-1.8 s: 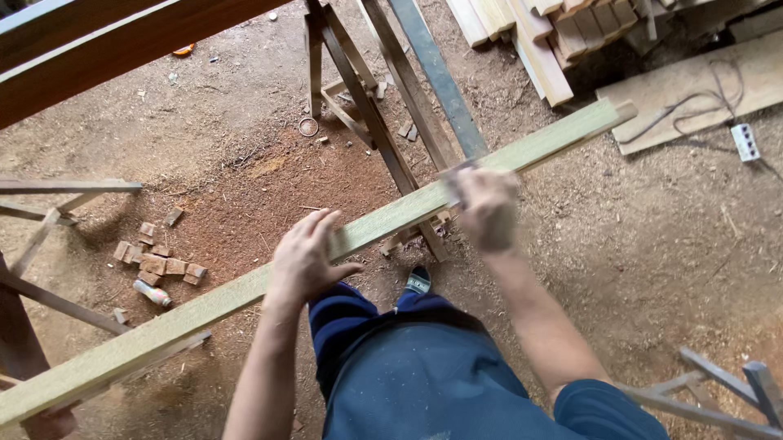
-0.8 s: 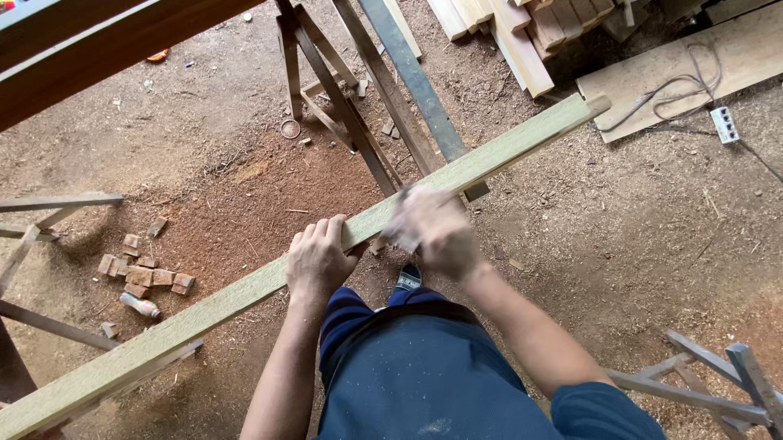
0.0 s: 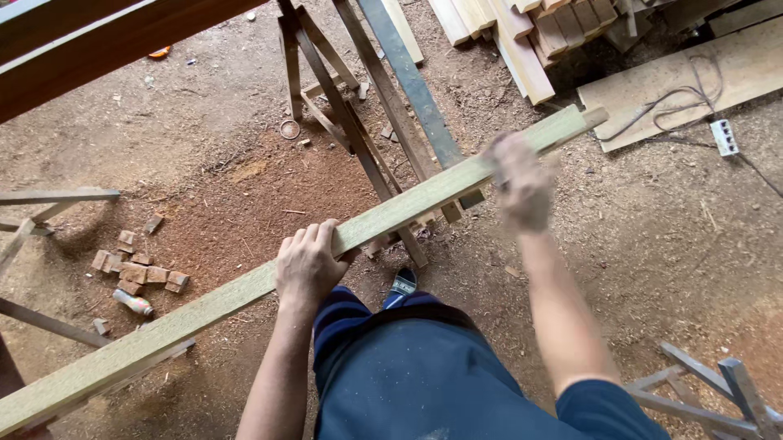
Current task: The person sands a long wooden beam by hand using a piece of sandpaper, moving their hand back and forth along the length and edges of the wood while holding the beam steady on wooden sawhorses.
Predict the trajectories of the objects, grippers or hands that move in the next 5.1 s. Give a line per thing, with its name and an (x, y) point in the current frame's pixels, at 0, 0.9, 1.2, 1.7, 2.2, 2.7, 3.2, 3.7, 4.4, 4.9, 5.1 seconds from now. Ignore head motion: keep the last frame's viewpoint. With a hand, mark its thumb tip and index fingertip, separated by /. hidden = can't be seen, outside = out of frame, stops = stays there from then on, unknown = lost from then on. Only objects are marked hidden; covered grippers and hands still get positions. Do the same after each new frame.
folded brown sandpaper: (499, 159) (528, 153) (521, 148) (548, 128) (508, 168) (529, 146) (478, 183) (428, 206) (426, 201) (419, 216) (423, 214)
left hand: (360, 253)/(331, 222) (430, 238)/(431, 186) (456, 223)/(456, 174) (469, 204)/(465, 159) (470, 205)/(440, 158) (457, 207)/(447, 164) (440, 197)/(449, 144) (406, 235)/(365, 180) (381, 262)/(350, 207) (372, 260)/(344, 228) (375, 258)/(346, 227)
right hand: (493, 151)/(486, 147) (511, 166)/(503, 148) (506, 155)/(512, 143) (533, 142)/(536, 122) (521, 171)/(509, 154) (529, 138)/(520, 137) (494, 177)/(479, 164) (450, 207)/(428, 192) (433, 206)/(419, 191) (418, 220)/(410, 211) (418, 223)/(407, 208)

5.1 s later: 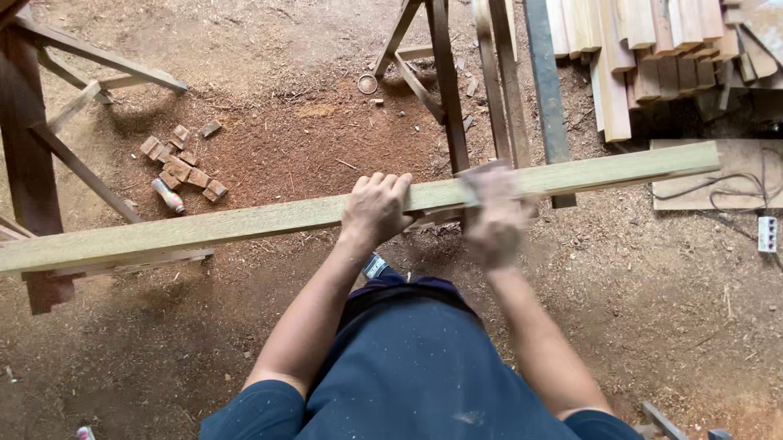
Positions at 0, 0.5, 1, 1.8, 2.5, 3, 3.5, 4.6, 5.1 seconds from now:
folded brown sandpaper: (485, 183) (521, 191) (510, 199) (379, 214) (496, 191) (458, 195) (352, 225) (264, 224) (290, 226)
left hand: (419, 214)/(402, 176) (375, 225)/(362, 181) (325, 206)/(325, 206) (317, 205)/(311, 206) (345, 224)/(312, 208) (339, 216)/(314, 209) (359, 241)/(329, 176) (261, 232)/(273, 230) (297, 226)/(308, 219)
right hand: (479, 189)/(469, 174) (514, 193)/(503, 173) (500, 200)/(500, 181) (387, 222)/(375, 210) (489, 190)/(499, 175) (453, 191)/(452, 177) (361, 238)/(354, 220) (377, 181)/(396, 198) (377, 193)/(387, 199)

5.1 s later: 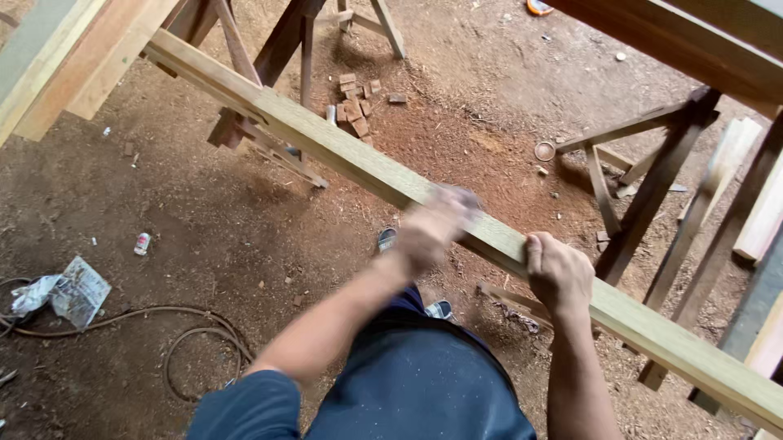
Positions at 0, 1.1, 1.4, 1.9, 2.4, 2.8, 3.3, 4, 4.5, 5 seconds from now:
folded brown sandpaper: (459, 207) (498, 240) (392, 167) (390, 164) (415, 172) (322, 140) (290, 108) (303, 128) (299, 119) (258, 102)
left hand: (467, 212)/(474, 212) (487, 247)/(498, 235) (390, 174)/(395, 162) (401, 166)/(407, 165) (413, 177)/(421, 189) (324, 149)/(320, 137) (291, 113)/(298, 117) (287, 132)/(300, 127) (283, 123)/(304, 122) (251, 111)/(256, 97)
right hand: (533, 234)/(531, 243) (541, 235)/(539, 244) (538, 235)/(536, 243) (501, 253)/(532, 229) (498, 264)/(529, 219) (446, 236)/(474, 177) (380, 200)/(395, 137) (377, 193)/(404, 169) (377, 193)/(401, 171) (375, 191)/(407, 189)

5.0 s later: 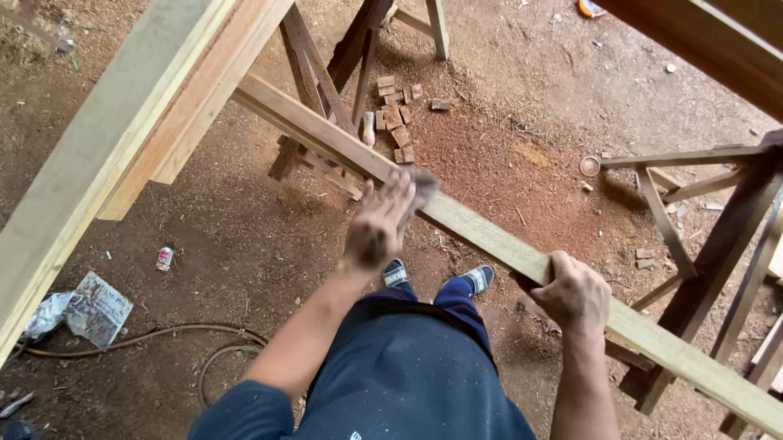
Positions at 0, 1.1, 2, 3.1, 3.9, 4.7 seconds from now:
folded brown sandpaper: (416, 191) (443, 195) (474, 230) (671, 334) (589, 314) (755, 398)
left hand: (409, 201)/(412, 184) (432, 211)/(450, 203) (432, 248)/(435, 208) (458, 274)/(499, 208) (604, 298)/(626, 272) (561, 330)/(572, 280)
right hand: (516, 272)/(554, 273) (519, 277)/(556, 256) (428, 225)/(468, 182) (640, 286)/(682, 301) (563, 299)/(610, 277) (729, 360)/outside

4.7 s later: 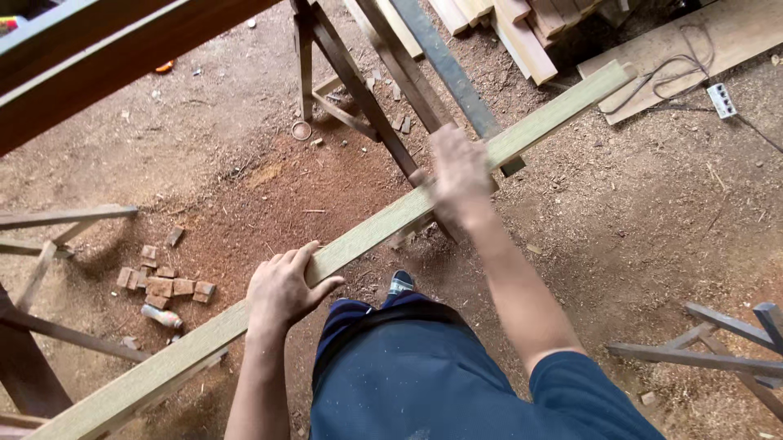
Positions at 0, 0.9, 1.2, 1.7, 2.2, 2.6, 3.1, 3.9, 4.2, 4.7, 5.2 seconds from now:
folded brown sandpaper: (450, 165) (355, 233) (507, 160) (567, 121) (583, 107) (578, 116) (539, 137) (460, 184) (557, 106) (540, 117) (540, 124)
left hand: (341, 283)/(311, 245) (340, 264)/(336, 236) (362, 281)/(332, 238) (420, 253)/(393, 210) (445, 223)/(429, 191) (451, 224)/(429, 189) (449, 220)/(434, 185) (448, 222)/(431, 182) (467, 196)/(435, 179) (440, 216)/(435, 178) (449, 213)/(436, 176)
right hand: (408, 170)/(435, 120) (321, 249)/(332, 203) (460, 158)/(492, 118) (512, 117)/(559, 66) (529, 103)/(563, 60) (527, 115)/(544, 91) (508, 124)/(514, 112) (441, 207)/(449, 148) (509, 99)/(548, 53) (500, 109)/(521, 97) (504, 117)/(534, 85)

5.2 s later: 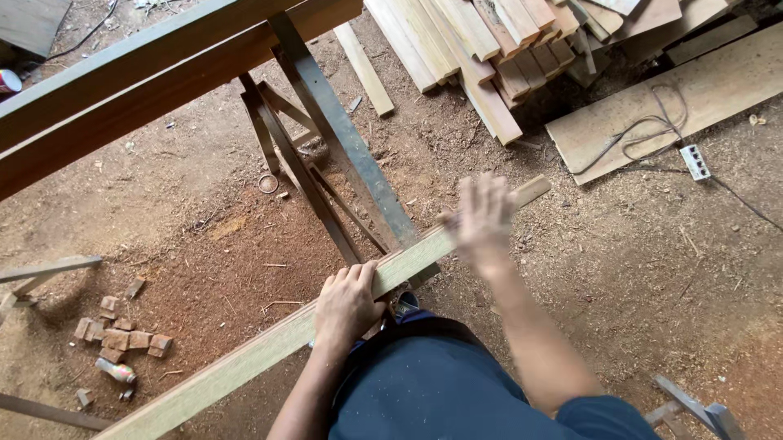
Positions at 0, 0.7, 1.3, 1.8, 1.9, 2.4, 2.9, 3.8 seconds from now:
folded brown sandpaper: (471, 216) (455, 244) (481, 233) (462, 256) (400, 297) (400, 268) (402, 274) (455, 257)
left hand: (381, 301)/(369, 262) (387, 306)/(369, 264) (384, 305)/(366, 264) (373, 300)/(363, 267) (373, 312)/(359, 269) (375, 286)/(368, 244) (364, 319)/(340, 278) (300, 365)/(274, 328)
right hand: (435, 209)/(466, 175) (427, 265)/(454, 210) (439, 253)/(476, 219) (427, 279)/(451, 241) (383, 332)/(407, 264) (397, 317)/(393, 245) (400, 320)/(395, 260) (418, 286)/(458, 229)

